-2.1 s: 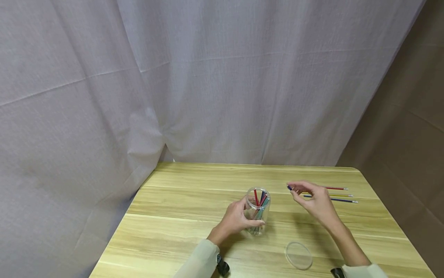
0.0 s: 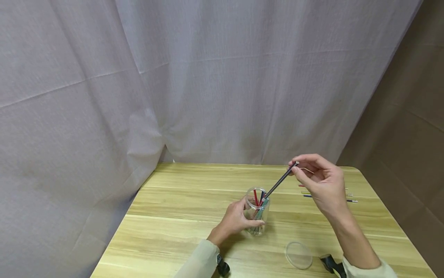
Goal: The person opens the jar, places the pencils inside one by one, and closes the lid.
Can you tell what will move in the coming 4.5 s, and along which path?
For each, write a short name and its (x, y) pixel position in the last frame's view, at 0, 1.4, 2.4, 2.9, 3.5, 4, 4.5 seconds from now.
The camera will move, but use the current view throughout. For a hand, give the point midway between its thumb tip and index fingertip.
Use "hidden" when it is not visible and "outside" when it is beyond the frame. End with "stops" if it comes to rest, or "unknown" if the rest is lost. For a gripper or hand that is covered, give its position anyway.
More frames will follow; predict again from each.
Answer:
black pencil: (280, 182) (263, 201) (260, 210) (259, 210) hidden hidden hidden
right hand: (300, 165) (279, 190) (276, 198) (276, 198) (284, 195) (305, 192) (322, 185)

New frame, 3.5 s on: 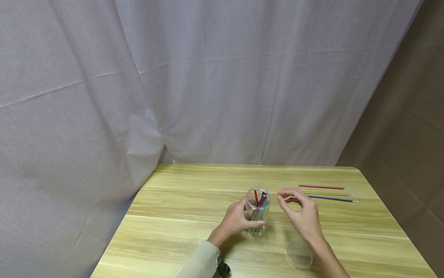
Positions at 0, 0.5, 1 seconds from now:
right hand: (284, 196) (305, 192) (322, 185)

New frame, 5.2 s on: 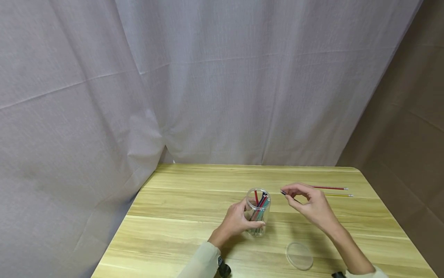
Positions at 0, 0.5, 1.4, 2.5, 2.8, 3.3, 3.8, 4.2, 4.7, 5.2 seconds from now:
dark blue pencil: (297, 205) (295, 203) (290, 195) (265, 196) (262, 201) (259, 206) (258, 212) hidden hidden hidden
right hand: (290, 193) (297, 189) (307, 179) (281, 184) (277, 189) (273, 196) (273, 201) (275, 201) (273, 207) (278, 206)

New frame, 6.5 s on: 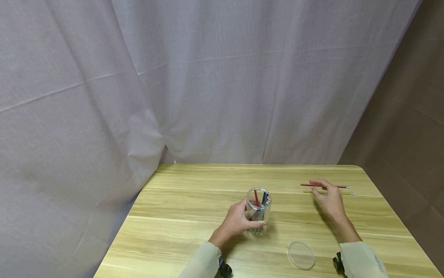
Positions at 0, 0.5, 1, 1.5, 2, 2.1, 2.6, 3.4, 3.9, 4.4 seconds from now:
yellow pencil: (329, 193) (330, 192) (329, 193) (331, 202) (328, 205) (326, 205) (313, 205) (301, 202) (300, 199) (300, 191)
right hand: (317, 184) (316, 189) (315, 192) (313, 196) (310, 195) (309, 195) (303, 193) (298, 185) (304, 181) (315, 172)

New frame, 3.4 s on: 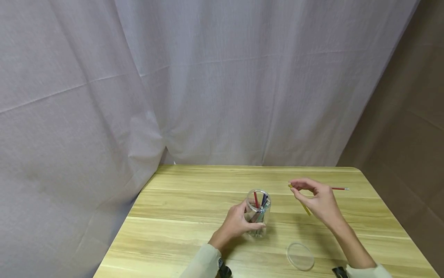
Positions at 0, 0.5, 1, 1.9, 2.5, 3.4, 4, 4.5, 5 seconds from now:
yellow pencil: (300, 201) (299, 198) (299, 188) (269, 193) (260, 206) (258, 214) hidden hidden hidden
right hand: (297, 186) (304, 181) (314, 172) (289, 181) (273, 196) (271, 207) (291, 193) (311, 179) (316, 183)

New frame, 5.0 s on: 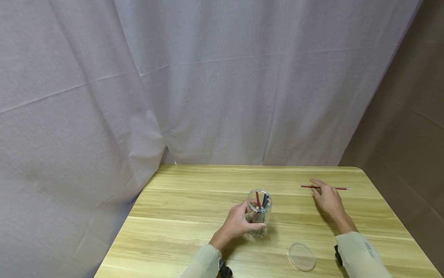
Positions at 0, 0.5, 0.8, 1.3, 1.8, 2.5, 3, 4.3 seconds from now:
red pencil: (326, 188) (325, 187) (324, 191) (327, 202) (325, 210) (305, 210) hidden (302, 185)
right hand: (317, 183) (317, 187) (316, 190) (316, 196) (312, 198) (302, 191) (298, 188) (318, 172)

